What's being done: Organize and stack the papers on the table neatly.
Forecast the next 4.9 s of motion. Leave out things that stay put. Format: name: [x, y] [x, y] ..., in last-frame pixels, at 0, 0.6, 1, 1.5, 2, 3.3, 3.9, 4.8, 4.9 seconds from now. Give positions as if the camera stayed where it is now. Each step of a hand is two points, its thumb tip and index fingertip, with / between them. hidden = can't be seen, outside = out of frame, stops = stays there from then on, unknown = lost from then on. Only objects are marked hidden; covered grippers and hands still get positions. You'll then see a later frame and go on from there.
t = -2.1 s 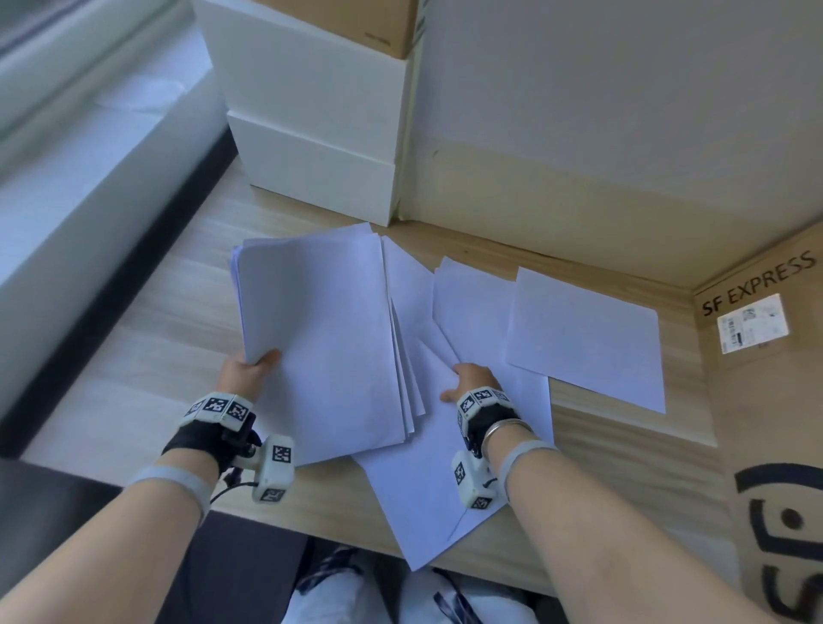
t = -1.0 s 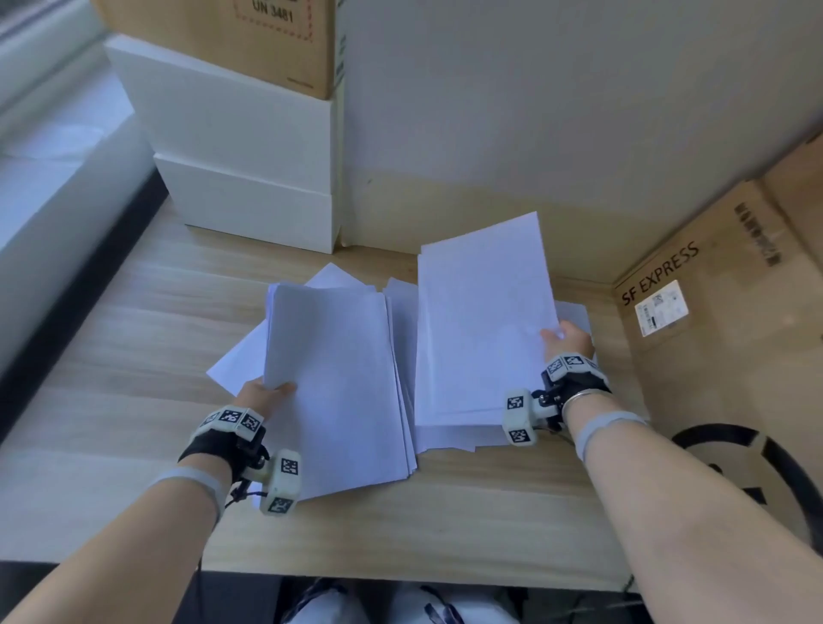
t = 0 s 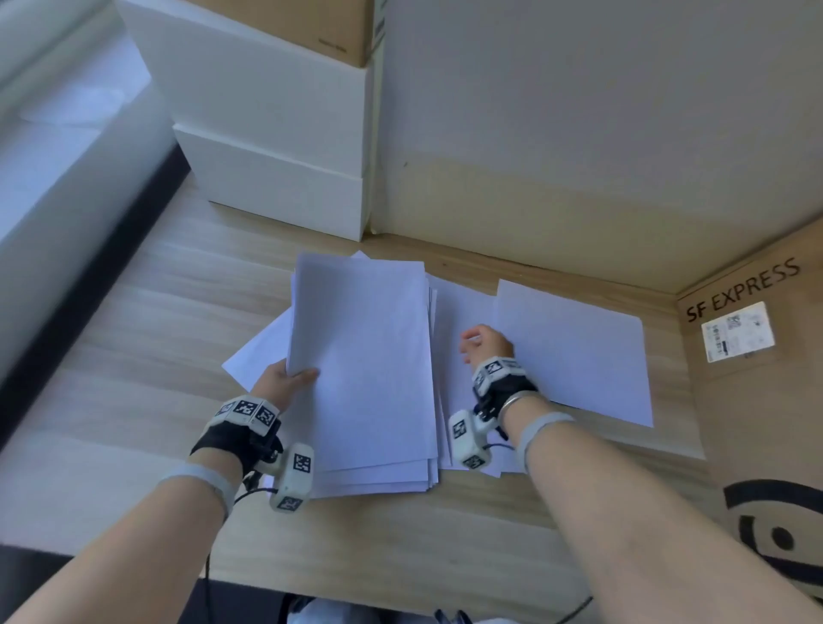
stack of white paper: [363, 376] [397, 362] [402, 360] [380, 364] [348, 386] [360, 399] [361, 403] [308, 377] [311, 375]
white paper sheet: [575, 351] [558, 347] [555, 357] [556, 362] [479, 389] [516, 333] [365, 391] hidden hidden
white paper sheet: [267, 350] [267, 350] [267, 350] [267, 350] [267, 350] [267, 350] [267, 350] [398, 322] [400, 321]
left hand: [321, 373]/[312, 373] [355, 352]/[353, 352] [362, 351]/[360, 350] [340, 355]/[339, 354] [307, 376]/[302, 375] [317, 393]/[307, 392] [328, 385]/[310, 389] [268, 377]/[259, 370] [271, 375]/[262, 372]
right hand: [464, 344]/[459, 344] [544, 332]/[548, 296] [544, 332]/[562, 310] [572, 323]/[578, 321] [509, 372]/[527, 361] [568, 337]/[570, 327] [422, 369]/[425, 360] [404, 335]/[432, 323] [419, 323]/[428, 320]

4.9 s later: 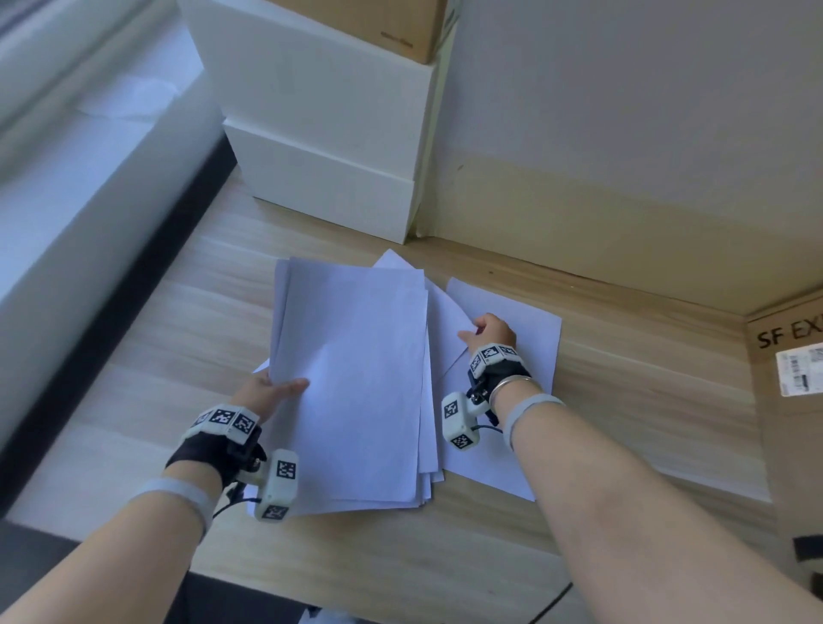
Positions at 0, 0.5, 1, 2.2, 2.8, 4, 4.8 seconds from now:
stack of white paper: [350, 383] [383, 390] [392, 397] [415, 407] [457, 405] [528, 311] [552, 298]
white paper sheet: [440, 328] [496, 384] [498, 370] [509, 367] hidden hidden hidden
white paper sheet: [508, 380] [508, 380] [569, 350] hidden hidden hidden hidden
left hand: [310, 382]/[302, 377] [346, 383]/[328, 381] [355, 387]/[338, 384] [400, 391]/[383, 384] [425, 401]/[409, 389] [475, 301]/[465, 312] [482, 325]/[462, 286]
right hand: [462, 334]/[472, 331] [562, 331]/[557, 310] [501, 389]/[558, 351] [585, 372]/[587, 362] [510, 393]/[526, 379] [621, 265]/[708, 195] [680, 302]/[703, 291]

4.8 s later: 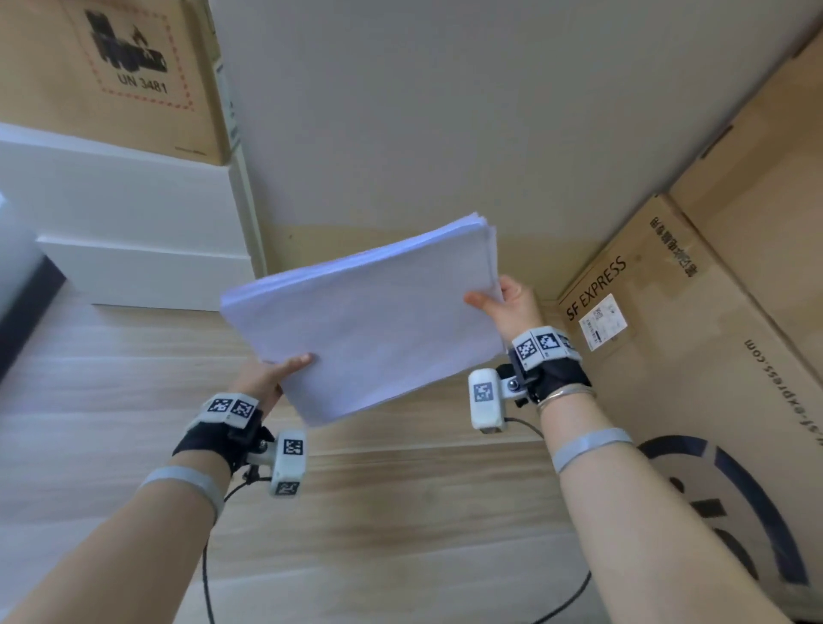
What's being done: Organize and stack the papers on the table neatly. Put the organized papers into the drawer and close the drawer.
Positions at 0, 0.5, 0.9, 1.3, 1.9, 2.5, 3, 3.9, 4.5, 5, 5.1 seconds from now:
stack of white paper: [373, 322] [380, 357] [375, 343] [376, 348] [372, 327] [378, 324] [366, 355] [355, 421] [317, 557] outside outside
left hand: [315, 358]/[306, 333] [321, 360]/[308, 346] [318, 357]/[309, 352] [318, 362]/[301, 358] [340, 304]/[341, 300] [338, 342]/[335, 326] [344, 379]/[330, 365] [325, 448]/[309, 439] [278, 594]/[256, 601] outside outside
right hand: [465, 300]/[470, 288] [451, 368]/[459, 346] [434, 364]/[444, 355] [433, 364]/[442, 367] [420, 288]/[428, 297] [421, 331]/[435, 318] [397, 370]/[410, 359] [385, 424]/[405, 428] [362, 549]/[396, 518] outside outside

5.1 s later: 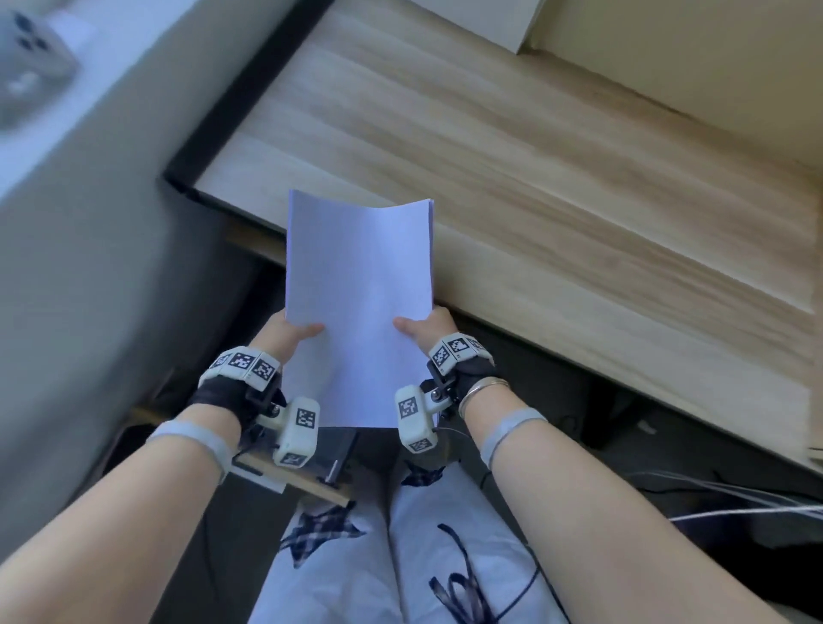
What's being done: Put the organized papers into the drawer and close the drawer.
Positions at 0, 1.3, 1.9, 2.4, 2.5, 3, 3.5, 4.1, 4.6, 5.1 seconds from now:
stack of white paper: [359, 313] [323, 333] [331, 333] [330, 336] [328, 339] [328, 339] [328, 339] [328, 339] hidden hidden
dark drawer with wooden front: [264, 418] [264, 418] [264, 418] [264, 418] [264, 418] [264, 418] [282, 384] [302, 343] [320, 311] [324, 290]
left hand: [323, 327]/[318, 317] [301, 349]/[298, 342] [309, 341]/[299, 341] [304, 338]/[292, 319] [305, 336]/[287, 319] [225, 381]/[230, 377] [246, 456]/[233, 453] [263, 385]/[265, 391] [295, 317]/[302, 321] [333, 275]/[331, 286]
right hand: [396, 322]/[411, 322] [338, 361]/[376, 348] [355, 365]/[361, 339] [378, 358]/[363, 342] [376, 351]/[358, 339] [408, 254]/[384, 248] [466, 250]/[470, 219] stops

